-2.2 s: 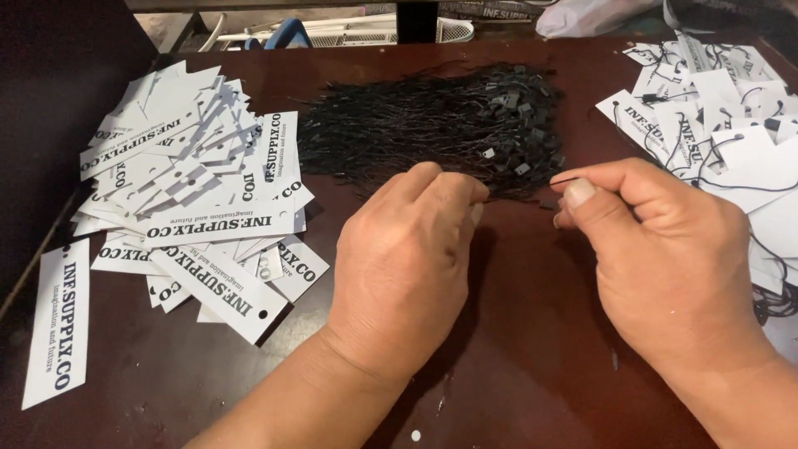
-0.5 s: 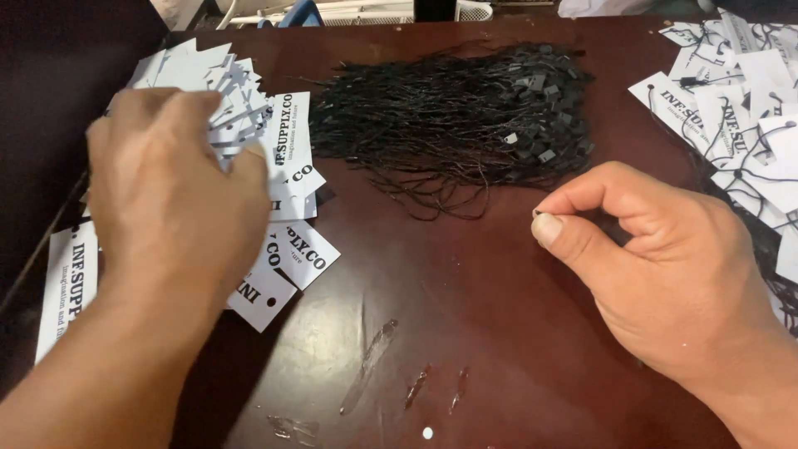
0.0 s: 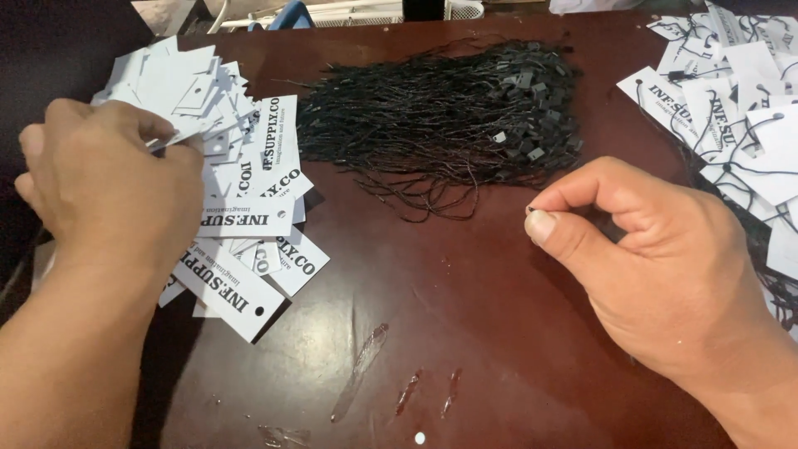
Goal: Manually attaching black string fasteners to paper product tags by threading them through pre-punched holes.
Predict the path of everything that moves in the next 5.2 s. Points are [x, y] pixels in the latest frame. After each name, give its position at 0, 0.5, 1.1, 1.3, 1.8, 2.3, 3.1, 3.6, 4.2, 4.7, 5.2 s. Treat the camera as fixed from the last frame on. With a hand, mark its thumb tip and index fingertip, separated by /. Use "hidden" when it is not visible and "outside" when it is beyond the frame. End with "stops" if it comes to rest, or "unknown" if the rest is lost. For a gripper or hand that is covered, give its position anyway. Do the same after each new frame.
white printed paper tag: [168, 137] [328, 110] [528, 204] [530, 217] [526, 229] [525, 289] [546, 294] [544, 308] [526, 299] [568, 255] [674, 150]
black string fastener: [530, 210] [533, 206] [549, 214] [549, 220] [557, 236] [532, 208] hidden hidden [524, 214] [533, 184] [685, 93]
left hand: [192, 144]/[168, 133] [300, 121]/[304, 136] [496, 223]/[541, 187] [510, 240]/[555, 194] [516, 253]/[565, 192] [521, 214]/[550, 211] [521, 196]/[508, 203] [499, 216]/[504, 225] [522, 221]/[494, 232] [482, 192]/[468, 208] [460, 204]/[447, 232]
right hand: [542, 219]/[548, 230] [544, 216]/[550, 230] [566, 198]/[559, 202] [563, 198]/[558, 214] [562, 210]/[551, 233] [543, 210]/[543, 219] [570, 234]/[514, 221] [553, 256]/[514, 217] [533, 241]/[517, 204] [582, 191]/[574, 155] [667, 157]/[739, 72]

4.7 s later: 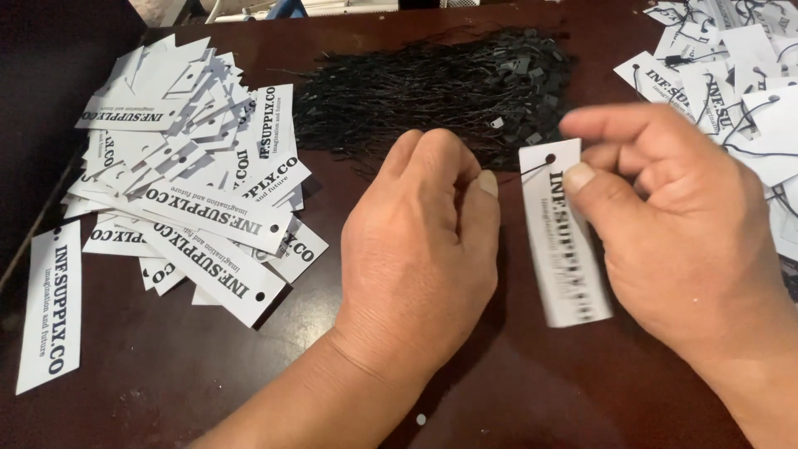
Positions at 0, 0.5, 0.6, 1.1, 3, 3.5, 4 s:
white printed paper tag: [564, 234] [668, 130] [711, 113] [759, 118] outside stops
black string fastener: [529, 170] [678, 75] [717, 72] [739, 102] outside stops
left hand: [478, 178]/[464, 194] [456, 191]/[444, 219] [470, 209]/[459, 229] [529, 242]/[512, 251] [681, 248]/[670, 264] [615, 172]/[613, 194] [407, 149]/[417, 154]
right hand: [578, 176]/[570, 142] [662, 141]/[732, 55] [704, 122]/[775, 53] [751, 142]/[769, 110] outside outside/[797, 115] [593, 167]/[571, 153]

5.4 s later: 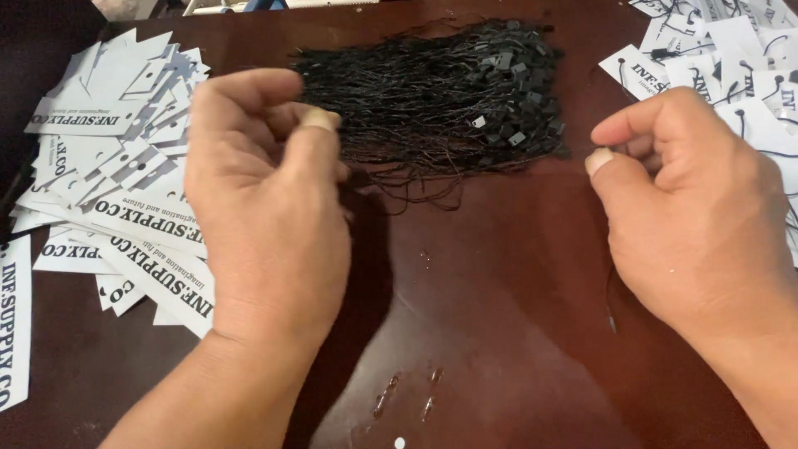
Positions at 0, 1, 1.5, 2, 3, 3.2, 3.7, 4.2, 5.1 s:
white printed paper tag: [147, 224] [147, 224] [147, 224] [147, 224] [147, 224] [147, 224] [147, 224] [147, 224] [214, 240]
black string fastener: hidden [584, 154] [590, 160] [639, 139] [609, 161] [613, 158] [624, 169] [605, 221] [573, 241]
left hand: [316, 116]/[297, 94] [536, 174]/[538, 187] [557, 173]/[552, 184] [533, 157]/[530, 171] [570, 169]/[573, 168] [555, 159]/[565, 151] [577, 162]/[560, 150] [624, 180]/[627, 92] [184, 214]/[205, 186]
right hand: [611, 155]/[608, 144] [623, 149]/[619, 136] [626, 140]/[631, 125] [786, 108]/outside [636, 164]/[620, 159] [664, 145]/[657, 140] [681, 150]/[677, 133] [600, 208]/[608, 210] [621, 171]/[614, 190]

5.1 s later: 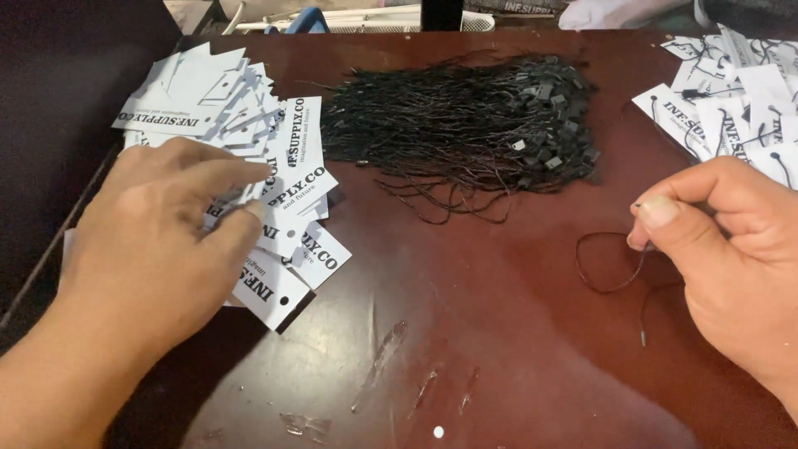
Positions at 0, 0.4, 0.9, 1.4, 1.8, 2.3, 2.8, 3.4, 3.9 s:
white printed paper tag: [274, 232] [235, 227] [277, 177] [503, 225] [638, 215] [634, 229] [676, 310] [714, 335] [656, 297]
black string fastener: [601, 259] [600, 261] [600, 258] [585, 258] [641, 189] hidden hidden hidden [601, 214]
left hand: [250, 208]/[266, 185] [270, 253]/[263, 207] [262, 174]/[284, 163] [469, 216]/[504, 164] [615, 240]/[651, 211] [625, 258]/[642, 203] [623, 221]/[622, 234] [603, 225]/[594, 251] [584, 206]/[571, 232]
right hand: [651, 197]/[643, 215] [649, 200]/[639, 218] [642, 199]/[638, 219] [635, 207]/[638, 211] [653, 201]/[656, 205] [652, 200]/[648, 210] [637, 212]/[628, 216] [629, 232]/[601, 242] [628, 240]/[596, 226]

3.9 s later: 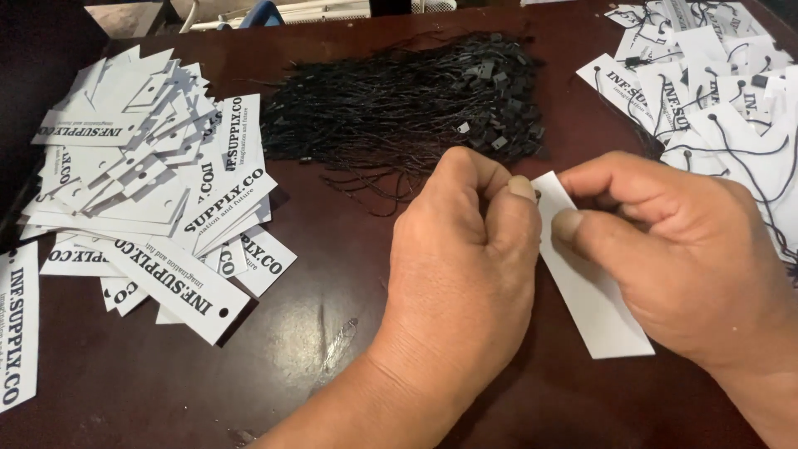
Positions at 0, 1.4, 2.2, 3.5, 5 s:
white printed paper tag: [589, 274] [745, 134] outside outside hidden
black string fastener: [537, 195] [739, 129] outside [772, 140] hidden
left hand: [517, 188]/[508, 216] [628, 264]/[604, 286] [632, 279]/[611, 295] [468, 127]/[466, 144] [428, 184]/[432, 193]
right hand: [570, 217]/[540, 206] [731, 160]/[743, 130] outside outside/[794, 106] [500, 212]/[500, 168]

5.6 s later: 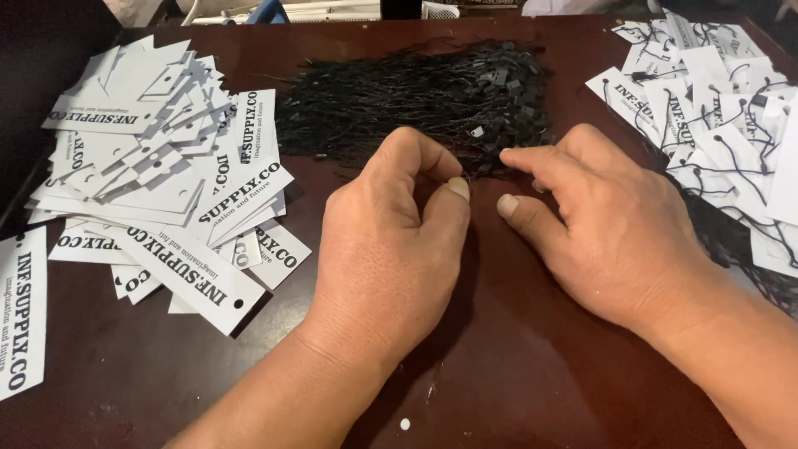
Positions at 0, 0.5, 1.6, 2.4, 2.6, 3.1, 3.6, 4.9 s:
black string fastener: hidden hidden hidden hidden [557, 167] [550, 173] [542, 175] [599, 137]
left hand: [449, 189]/[452, 194] [448, 189]/[451, 195] [447, 188]/[454, 195] [449, 190]/[456, 196] [448, 189]/[454, 197] [449, 191]/[453, 199] [455, 193]/[459, 205] [564, 183]/[569, 105]
right hand: [511, 204]/[507, 156] [514, 203]/[518, 168] [528, 197]/[520, 163] [544, 184]/[555, 140] [595, 161]/[593, 130] [561, 182]/[556, 168] [544, 187]/[555, 184] [615, 146]/[624, 128]

